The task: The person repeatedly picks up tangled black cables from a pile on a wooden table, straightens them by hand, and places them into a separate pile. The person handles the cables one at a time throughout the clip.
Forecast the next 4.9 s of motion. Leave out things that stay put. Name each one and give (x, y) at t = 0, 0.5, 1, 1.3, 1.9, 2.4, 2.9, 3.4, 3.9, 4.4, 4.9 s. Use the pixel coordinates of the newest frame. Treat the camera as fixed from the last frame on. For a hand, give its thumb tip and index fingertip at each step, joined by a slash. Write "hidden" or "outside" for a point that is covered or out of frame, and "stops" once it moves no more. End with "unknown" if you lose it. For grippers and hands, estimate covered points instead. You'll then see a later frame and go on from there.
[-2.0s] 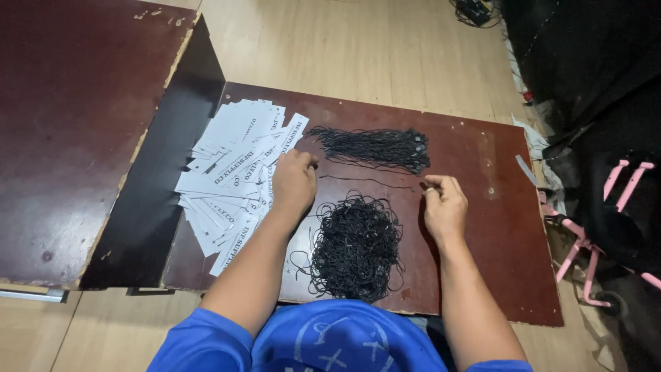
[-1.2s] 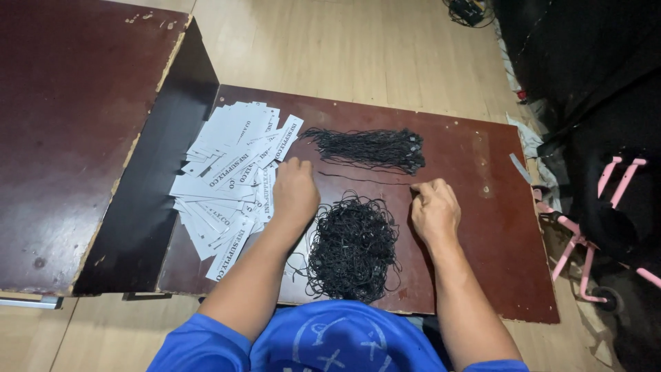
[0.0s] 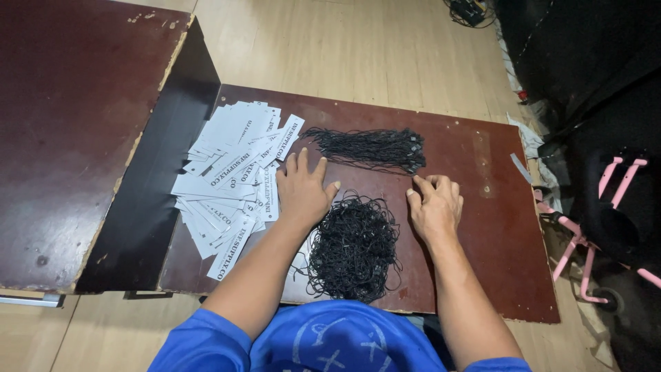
thin black cable: hidden hidden (387, 203) (387, 207) (387, 204) (386, 193) (381, 191) (372, 180) (367, 181) stops
left hand: (336, 184)/(323, 161) (335, 181)/(322, 155) (370, 208)/(374, 182) (381, 237)/(370, 222) (370, 215)/(368, 211) (363, 203)/(364, 202) (364, 203)/(362, 204) (329, 176)/(321, 176) (315, 169)/(315, 166) (319, 183)/(321, 178) (318, 182)/(322, 173)
right hand: (412, 194)/(416, 182) (408, 193)/(405, 183) (396, 211)/(404, 207) (400, 202)/(405, 202) (407, 193)/(404, 189) (426, 186)/(425, 183) (428, 187)/(426, 184) (423, 188)/(423, 185) (425, 187)/(422, 183) (423, 197)/(414, 193) (420, 198)/(412, 191)

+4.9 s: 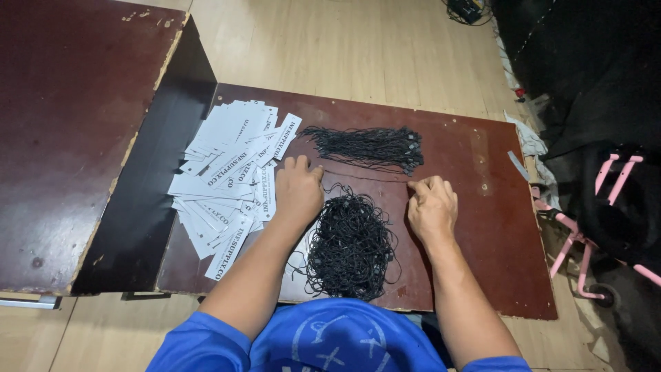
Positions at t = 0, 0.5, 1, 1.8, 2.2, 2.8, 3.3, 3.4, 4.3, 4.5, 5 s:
thin black cable: hidden hidden hidden (385, 205) (390, 198) (371, 175) (368, 177) (368, 178) (364, 180) (366, 179) (368, 170)
left hand: (317, 181)/(321, 172) (329, 177)/(321, 161) (327, 175)/(320, 154) (377, 218)/(378, 186) (376, 217)/(374, 219) (326, 173)/(321, 172) (323, 174)/(318, 173) (323, 174)/(318, 174) (316, 183)/(318, 179) (315, 183)/(319, 176) (326, 180)/(323, 164)
right hand: (418, 196)/(410, 189) (412, 193)/(413, 182) (392, 216)/(392, 208) (394, 200)/(393, 194) (420, 186)/(416, 183) (421, 185)/(418, 180) (415, 188)/(412, 183) (415, 188)/(411, 182) (415, 196)/(406, 193) (419, 195)/(412, 190) (411, 194)/(411, 183)

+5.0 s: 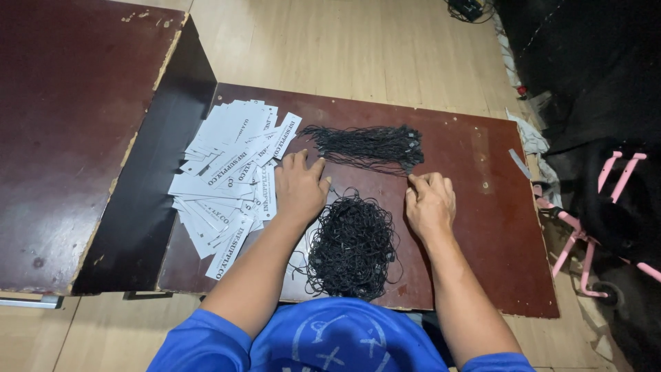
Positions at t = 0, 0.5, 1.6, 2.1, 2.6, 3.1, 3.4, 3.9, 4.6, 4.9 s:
thin black cable: hidden hidden (387, 203) (375, 206) (389, 187) (390, 188) (389, 186) (387, 196) (369, 176) (365, 181)
left hand: (325, 179)/(322, 163) (331, 193)/(328, 186) (375, 215)/(375, 216) (371, 205)/(372, 204) (348, 196)/(350, 193) (355, 205)/(363, 183) (352, 202)/(354, 205) (348, 186)/(351, 181) (329, 167)/(333, 171) (328, 175)/(317, 176)
right hand: (411, 192)/(411, 181) (412, 188)/(412, 177) (403, 190)/(398, 188) (379, 202)/(372, 198) (442, 176)/(439, 168) (442, 177)/(440, 169) (437, 176)/(433, 171) (439, 178)/(434, 173) (416, 185)/(413, 180) (407, 190)/(406, 185)

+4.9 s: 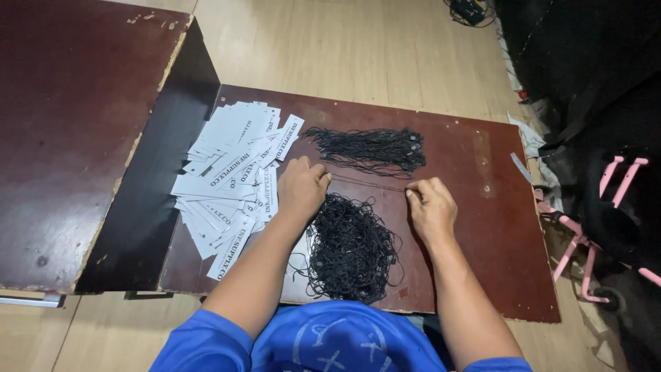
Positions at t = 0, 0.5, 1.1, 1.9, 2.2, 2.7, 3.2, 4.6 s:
left hand: (330, 177)/(320, 178) (311, 178)/(311, 176) (314, 181)/(315, 184) (328, 181)/(324, 167) (326, 177)/(323, 164) (354, 199)/(349, 198) (345, 202)/(343, 199) (365, 205)/(362, 206)
right hand: (409, 193)/(408, 188) (424, 195)/(417, 187) (420, 198)/(411, 193) (420, 194)/(415, 185) (418, 194)/(416, 182) (371, 211)/(368, 208) (376, 210)/(371, 206) (384, 201)/(381, 198)

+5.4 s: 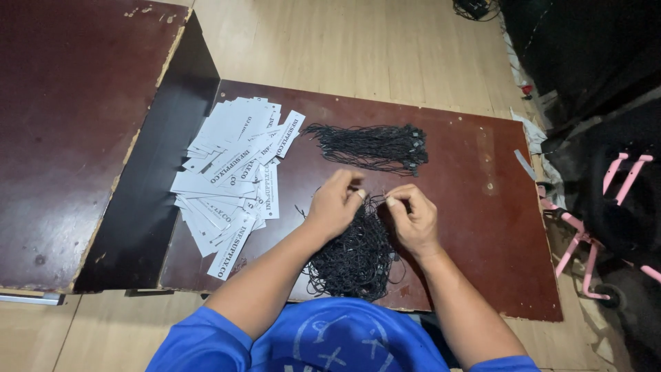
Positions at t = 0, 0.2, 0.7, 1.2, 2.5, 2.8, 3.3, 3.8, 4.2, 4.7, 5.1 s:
thin black cable: (376, 197) (381, 204) (382, 176) (368, 180) (363, 182) (368, 182) (369, 178) (372, 169) (373, 168) hidden hidden
left hand: (363, 194)/(364, 179) (378, 215)/(374, 211) (344, 173)/(346, 177) (324, 177)/(318, 176) (308, 179)/(312, 175) (315, 183)/(319, 181) (317, 180)/(322, 173) (331, 178)/(325, 159) (327, 175)/(325, 159) (334, 188)/(330, 186) (336, 187)/(332, 189)
right hand: (392, 196)/(390, 199) (393, 196)/(391, 193) (431, 181)/(427, 175) (416, 194)/(415, 187) (417, 195)/(411, 189) (420, 193)/(416, 181) (421, 195)/(415, 186) (415, 194)/(418, 179) (416, 191)/(420, 173) (406, 192)/(404, 182) (406, 191)/(403, 183)

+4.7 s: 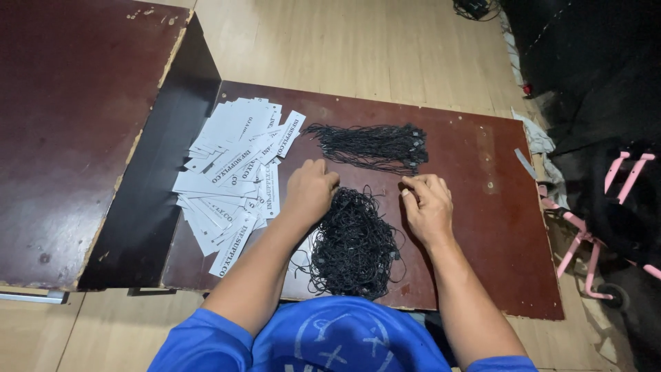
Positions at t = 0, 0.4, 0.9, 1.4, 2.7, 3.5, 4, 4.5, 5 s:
thin black cable: hidden hidden (374, 203) (381, 208) (373, 179) (368, 180) (368, 180) (370, 171) (370, 169)
left hand: (334, 188)/(330, 186) (336, 187)/(332, 189) (371, 206)/(373, 195) (380, 216)/(378, 207) (330, 171)/(326, 172) (315, 173)/(313, 172) (320, 184)/(321, 181) (327, 180)/(324, 165) (332, 180)/(321, 159)
right hand: (405, 192)/(404, 182) (406, 191)/(402, 183) (373, 210)/(371, 200) (387, 200)/(386, 201) (421, 187)/(421, 188) (427, 191)/(423, 185) (423, 196)/(414, 191) (417, 193)/(416, 183) (414, 193)/(419, 177)

